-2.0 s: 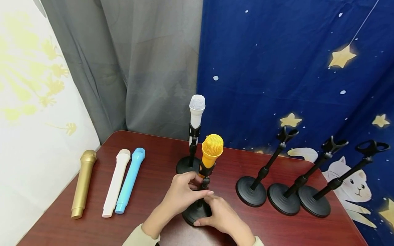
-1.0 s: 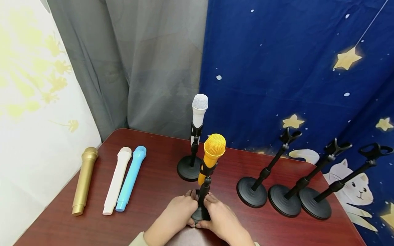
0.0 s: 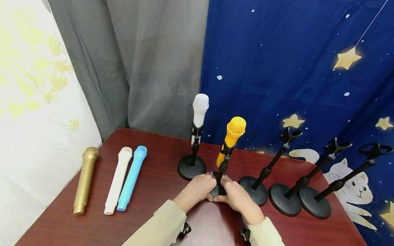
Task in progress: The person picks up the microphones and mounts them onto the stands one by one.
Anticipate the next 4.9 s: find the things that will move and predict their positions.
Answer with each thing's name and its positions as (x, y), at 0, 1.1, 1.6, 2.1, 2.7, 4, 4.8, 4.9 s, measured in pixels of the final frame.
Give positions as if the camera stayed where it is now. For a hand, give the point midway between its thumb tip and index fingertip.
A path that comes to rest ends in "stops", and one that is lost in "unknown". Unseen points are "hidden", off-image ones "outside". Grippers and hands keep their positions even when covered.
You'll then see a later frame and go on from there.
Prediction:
yellow microphone: (230, 141) (233, 128) stops
black microphone stand: (222, 168) (226, 154) stops
blue microphone: (132, 178) (132, 178) (132, 178) (132, 178) (132, 178) (138, 177) (154, 171) (158, 171)
black microphone stand: (265, 173) (265, 173) (265, 173) (265, 173) (265, 173) (267, 171) (261, 181) (259, 183)
left hand: (209, 195) (214, 176) (190, 177) (134, 162) (131, 166) (136, 172) (149, 163) (153, 163)
right hand: (212, 189) (217, 173) (222, 175) (241, 185) (274, 172) (259, 170) (252, 181) (249, 183)

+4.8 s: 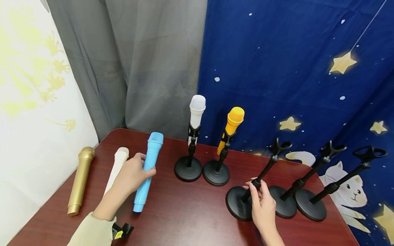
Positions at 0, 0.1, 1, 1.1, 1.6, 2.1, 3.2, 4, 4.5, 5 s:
blue microphone: (148, 172) (152, 171) (179, 152) (176, 151) (200, 140) (221, 130) (226, 145) (222, 147) stops
black microphone stand: (257, 182) (255, 184) (235, 195) (232, 196) (222, 197) (215, 197) (211, 197) stops
left hand: (145, 163) (149, 163) (177, 150) (178, 147) (200, 140) (220, 128) (237, 151) (233, 157) (233, 153) (198, 173)
right hand: (248, 183) (245, 185) (224, 196) (222, 197) (212, 200) (205, 200) (200, 201) (200, 201) (199, 204) (195, 220)

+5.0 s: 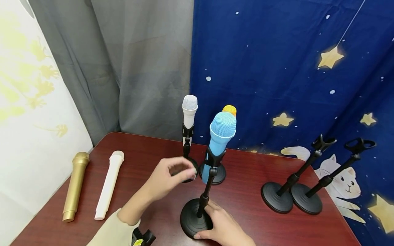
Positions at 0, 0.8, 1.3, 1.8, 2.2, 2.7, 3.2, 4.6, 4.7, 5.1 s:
left hand: (192, 172) (206, 200) (205, 201) (207, 199) stops

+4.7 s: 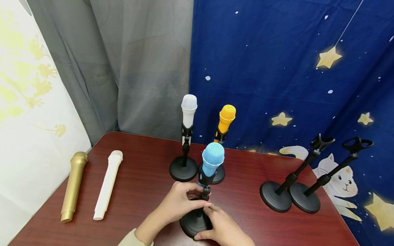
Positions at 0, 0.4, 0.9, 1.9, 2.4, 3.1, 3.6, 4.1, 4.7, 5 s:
blue microphone: (209, 168) (209, 168) (209, 168) (209, 169) (214, 170) (249, 167) (256, 152) (256, 140) (256, 136) (256, 136)
black microphone stand: (204, 195) (204, 196) (204, 196) (203, 199) (207, 201) (239, 196) (247, 179) (248, 164) (248, 161) (248, 160)
left hand: (206, 199) (208, 198) (206, 199) (192, 217) (194, 227) (223, 218) (232, 201) (234, 187) (234, 181) (233, 184)
right hand: (193, 221) (191, 221) (191, 220) (191, 220) (195, 222) (225, 220) (233, 203) (235, 188) (236, 182) (239, 179)

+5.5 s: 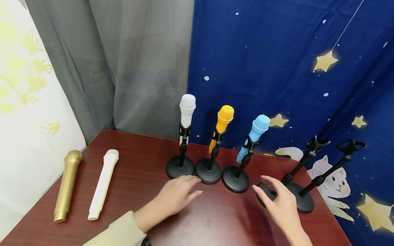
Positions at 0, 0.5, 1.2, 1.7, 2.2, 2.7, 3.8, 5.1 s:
cream microphone: (103, 184) (103, 184) (104, 184) (104, 184) (106, 179) (131, 179) (173, 170) (220, 141)
black microphone stand: (288, 179) (288, 179) (289, 179) (288, 178) (288, 179) (286, 185) (253, 198) (210, 198)
left hand: (197, 186) (126, 168) (102, 178) (101, 180) (103, 177) (130, 169) (177, 169) (230, 152)
right hand: (255, 182) (291, 182) (287, 175) (286, 174) (285, 175) (282, 182) (243, 197) (201, 200)

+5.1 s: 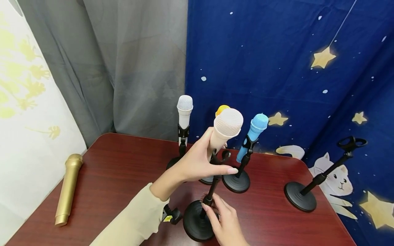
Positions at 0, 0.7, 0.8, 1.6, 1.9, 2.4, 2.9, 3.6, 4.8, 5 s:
cream microphone: (217, 141) (217, 144) (217, 144) (217, 148) stops
left hand: (227, 152) (228, 153) (228, 152) (227, 153) (225, 155) (215, 151) (201, 195) (210, 204) stops
right hand: (200, 201) (197, 202) (197, 202) (198, 202) (197, 201) (194, 208) (192, 223) stops

